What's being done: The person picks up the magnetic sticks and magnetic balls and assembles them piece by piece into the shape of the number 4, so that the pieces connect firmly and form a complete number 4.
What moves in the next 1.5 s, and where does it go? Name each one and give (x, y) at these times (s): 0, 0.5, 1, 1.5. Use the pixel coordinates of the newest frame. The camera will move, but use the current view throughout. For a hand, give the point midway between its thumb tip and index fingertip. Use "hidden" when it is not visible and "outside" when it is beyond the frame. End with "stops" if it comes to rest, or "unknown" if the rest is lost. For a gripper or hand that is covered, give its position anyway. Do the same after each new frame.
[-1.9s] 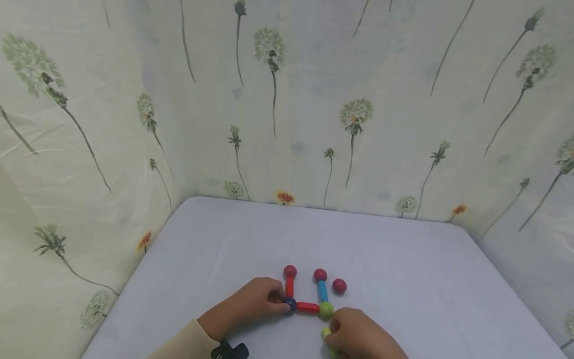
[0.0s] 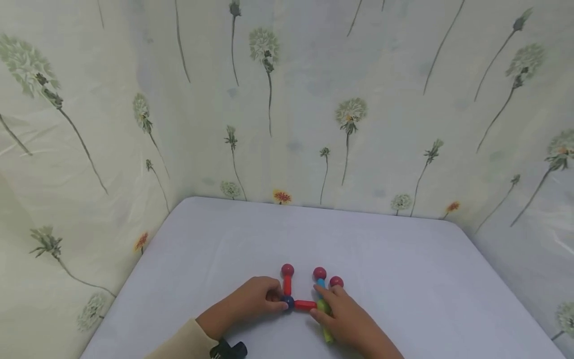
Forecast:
right hand: (321, 297) (331, 284) (340, 279) (343, 293)

